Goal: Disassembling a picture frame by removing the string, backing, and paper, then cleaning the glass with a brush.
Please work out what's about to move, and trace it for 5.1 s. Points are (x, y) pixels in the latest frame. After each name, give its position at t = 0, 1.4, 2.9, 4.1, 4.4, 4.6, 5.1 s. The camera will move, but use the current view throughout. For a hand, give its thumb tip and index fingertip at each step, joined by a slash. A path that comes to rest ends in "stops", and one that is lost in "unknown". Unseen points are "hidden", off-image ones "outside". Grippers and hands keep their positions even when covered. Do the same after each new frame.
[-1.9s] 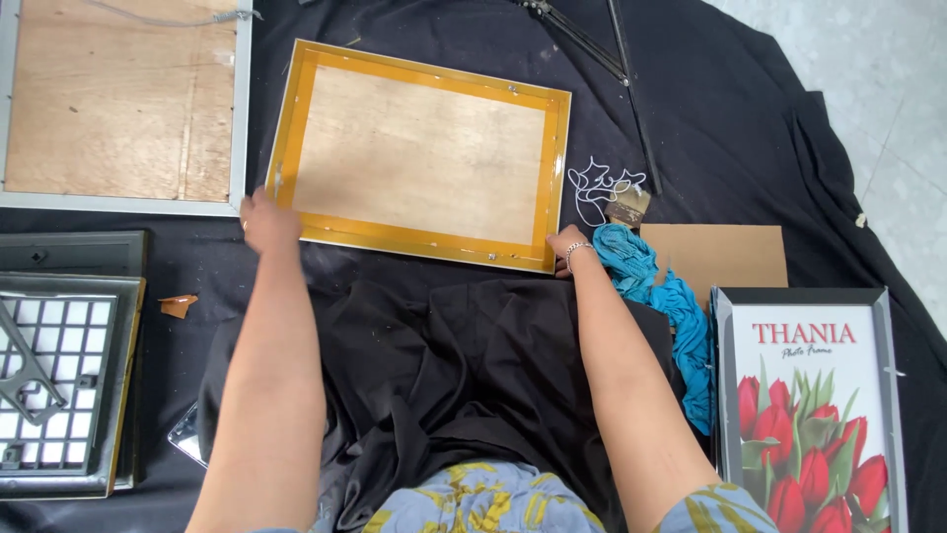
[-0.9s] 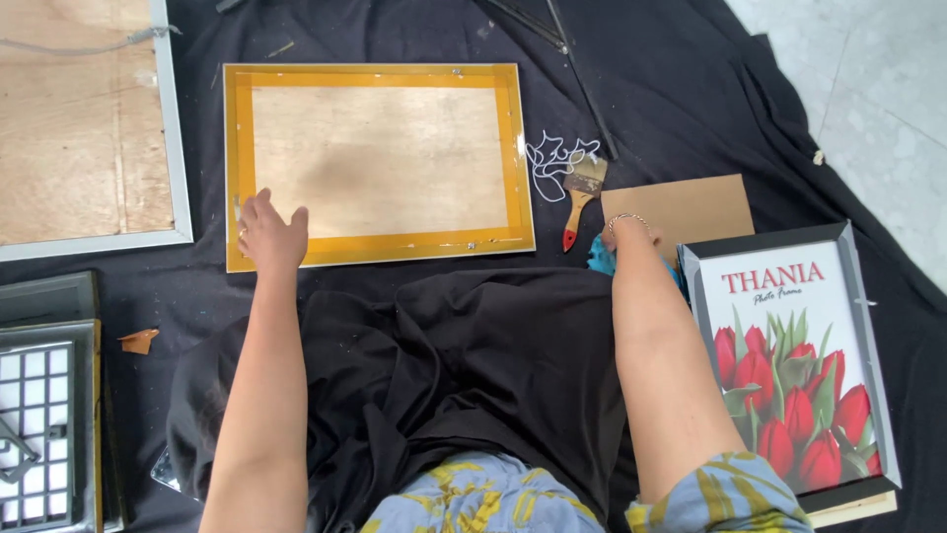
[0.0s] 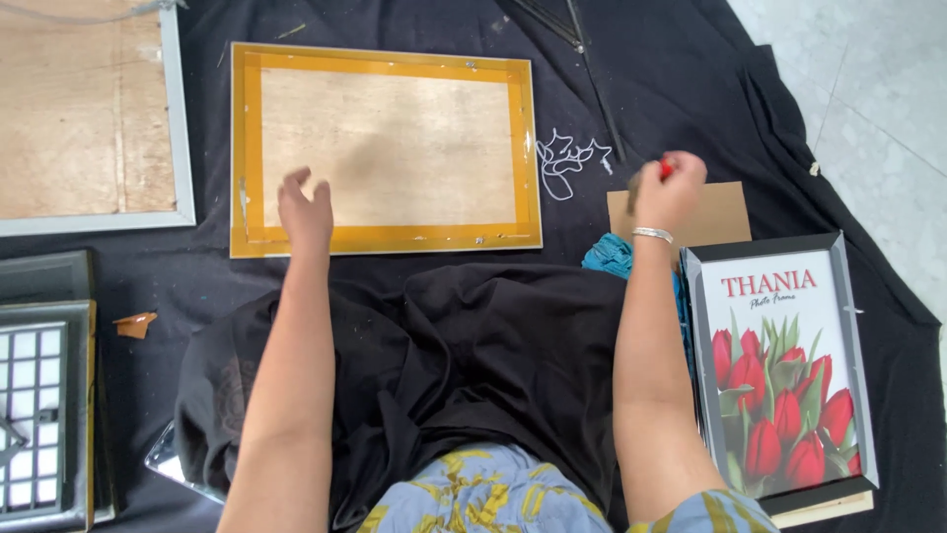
wooden paintbrush with red tip: (648, 181) (545, 131) (375, 88) (437, 38) (235, 30) (208, 43) (524, 108)
left hand: (327, 188)/(309, 176) (219, 168)/(215, 165) (304, 188)/(280, 183) (311, 194)/(289, 185) (316, 191)/(291, 180) (317, 194)/(292, 185) (319, 185)/(297, 181)
right hand: (655, 164)/(666, 158) (580, 128)/(589, 129) (394, 105)/(398, 115) (473, 33)/(478, 31) (244, 21)/(253, 23) (238, 21)/(244, 26) (590, 87)/(599, 90)

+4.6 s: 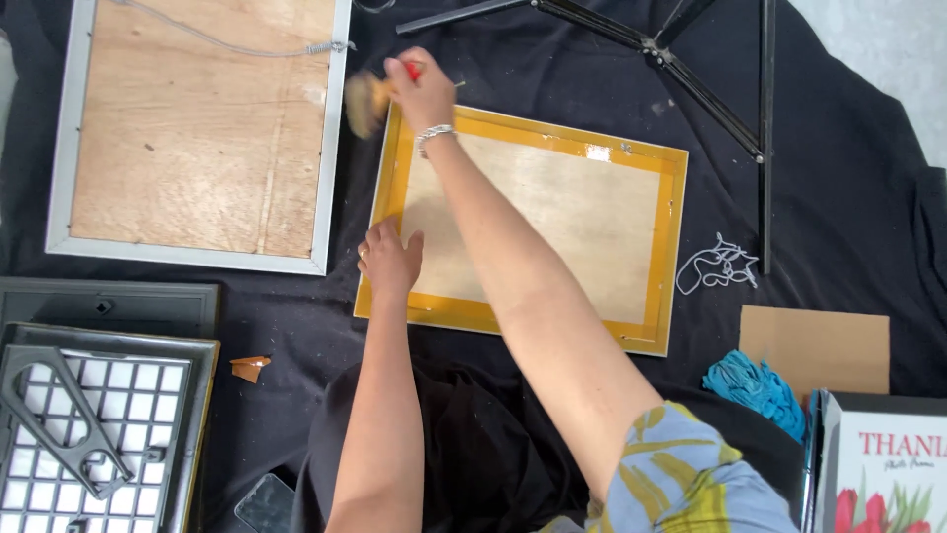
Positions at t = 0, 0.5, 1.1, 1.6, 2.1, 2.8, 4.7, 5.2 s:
wooden paintbrush with red tip: (376, 96) (686, 208) (415, 208) (558, 244) (585, 269) (524, 301) (741, 305) (741, 305)
turquoise cloth: (756, 389) (756, 389) (756, 389) (756, 389) (756, 389) (756, 389) (783, 386) (783, 381)
left hand: (418, 237)/(393, 222) (422, 228)/(397, 218) (323, 219)/(330, 218) (318, 217)/(316, 214) (317, 210)/(315, 207) (279, 213)/(292, 201) (474, 262)/(472, 247) (639, 293)/(647, 277)
right hand: (391, 64)/(394, 69) (716, 178)/(726, 182) (399, 195)/(403, 193) (572, 225)/(576, 221) (584, 255)/(584, 247) (544, 275)/(545, 269) (709, 357)/(718, 326) (737, 363)/(746, 345)

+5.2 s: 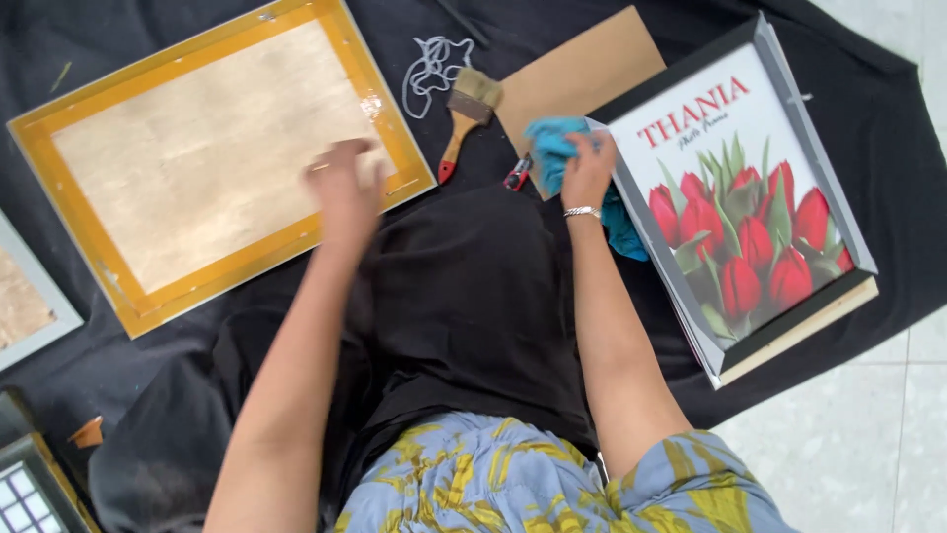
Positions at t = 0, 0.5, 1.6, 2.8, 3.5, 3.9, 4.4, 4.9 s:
turquoise cloth: (570, 160) (561, 179) stops
red utility knife: (518, 175) (502, 170) (443, 138) (423, 132) (424, 139) (444, 142) (452, 151) (474, 138)
left hand: (379, 167)/(371, 148) (471, 156)/(464, 147) (287, 224)/(272, 208) (322, 252)/(279, 213) stops
right hand: (568, 159)/(562, 137) (483, 185)/(518, 167) (433, 144)/(439, 142) (424, 142)/(421, 118) (420, 149)/(417, 129) (432, 138)/(422, 126) (435, 129)/(430, 124) (447, 111)/(446, 104)

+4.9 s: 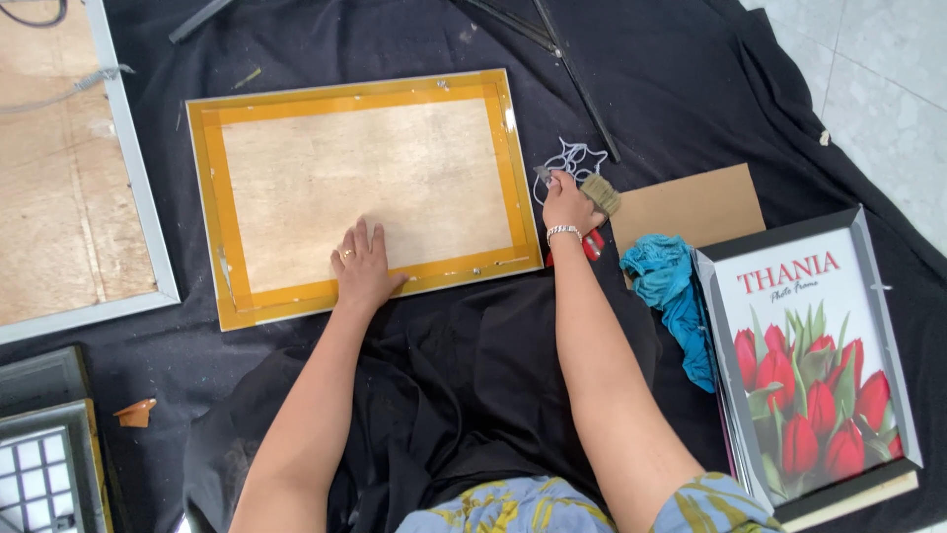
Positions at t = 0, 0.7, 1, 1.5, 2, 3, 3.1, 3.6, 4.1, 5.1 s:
red utility knife: (567, 210) (532, 202) (517, 190) (506, 185) (523, 177) (533, 138) (535, 138) (543, 132) (421, 101) (430, 86)
left hand: (405, 276)/(376, 225) (487, 275)/(485, 242) (487, 248)/(484, 242) (483, 237)/(481, 236) (479, 265)/(469, 215) (408, 247)/(381, 217) (407, 247)/(380, 218) (410, 249)/(382, 219) (419, 245)/(372, 215) (422, 247)/(377, 214)
right hand: (552, 182)/(550, 174) (525, 208)/(550, 199) (507, 208)/(529, 195) (499, 203)/(516, 186) (512, 180)/(524, 178) (511, 126)/(526, 123) (512, 125)/(526, 121) (515, 120)/(529, 114) (385, 97)/(385, 71) (399, 86)/(398, 76)

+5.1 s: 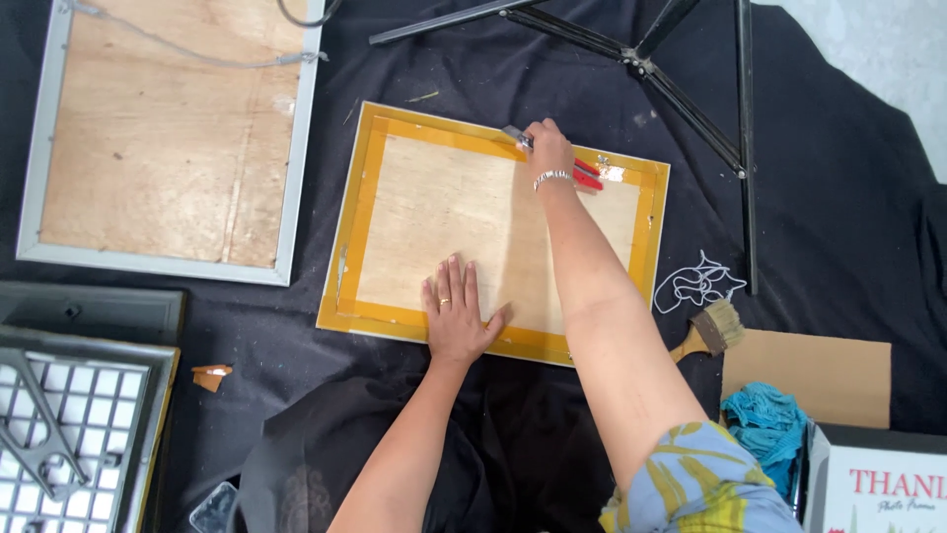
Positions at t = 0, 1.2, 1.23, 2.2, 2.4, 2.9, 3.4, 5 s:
yellow picture frame with glass: (497, 237) (507, 253) (507, 254) (521, 249) stops
plywood backing with yellow tape: (497, 237) (511, 240) (511, 241) (503, 228) (501, 227) (490, 228) (492, 214) (235, 142)
red utility knife: (555, 158) (501, 281) (502, 281) (692, 285) (652, 307) (638, 269) (640, 267) (598, 272)
left hand: (503, 309)/(472, 264) (366, 249)/(369, 222) (371, 249)/(371, 222) (371, 230)/(359, 219) (361, 224)/(351, 214) (346, 212)/(341, 226) (339, 204)/(337, 220) (273, 280)/(250, 278)
right hand: (526, 150)/(528, 141) (476, 280)/(486, 248) (476, 281)/(486, 250) (666, 285)/(673, 282) (641, 281)/(641, 273) (622, 269)/(630, 260) (622, 262)/(628, 267) (601, 248)/(608, 243)

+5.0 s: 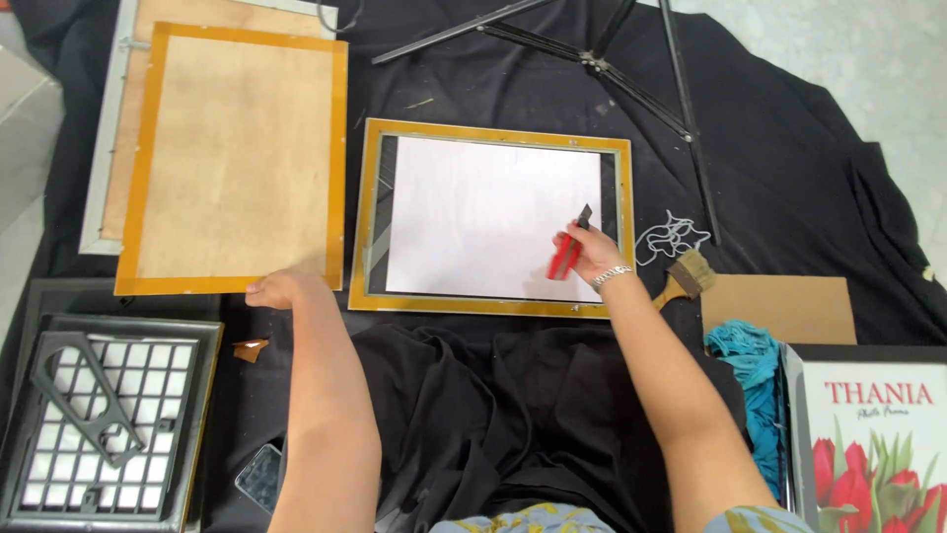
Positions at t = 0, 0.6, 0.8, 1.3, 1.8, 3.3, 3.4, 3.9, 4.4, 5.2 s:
white paper sheet: (493, 218) (493, 218) (486, 211) (480, 207) (490, 204) (247, 139) (246, 143) (259, 141) (268, 150) (262, 150)
wooden paintbrush with red tip: (681, 280) (681, 280) (681, 280) (681, 280) (681, 280) (681, 280) (681, 280) (681, 280) (681, 280) (692, 255)
red utility knife: (568, 247) (608, 249) (600, 241) (582, 241) (571, 240) (609, 245) (608, 246) (615, 256) (630, 251) (652, 255)
left hand: (275, 278)/(254, 280) (390, 228)/(366, 219) (392, 248)/(362, 244) (395, 228)/(368, 228) (400, 232)/(382, 223) (275, 243)/(257, 246) (272, 243)/(257, 246) (284, 220)/(247, 246) (361, 241)/(320, 216) (276, 232)/(264, 273)
right hand: (568, 225)/(574, 221) (590, 258)/(595, 251) (584, 249)/(593, 252) (559, 248)/(584, 246) (553, 254)/(577, 245) (591, 223)/(593, 224) (592, 224)/(595, 225) (602, 252)/(618, 244) (625, 242)/(645, 232) (696, 236)/(716, 262)

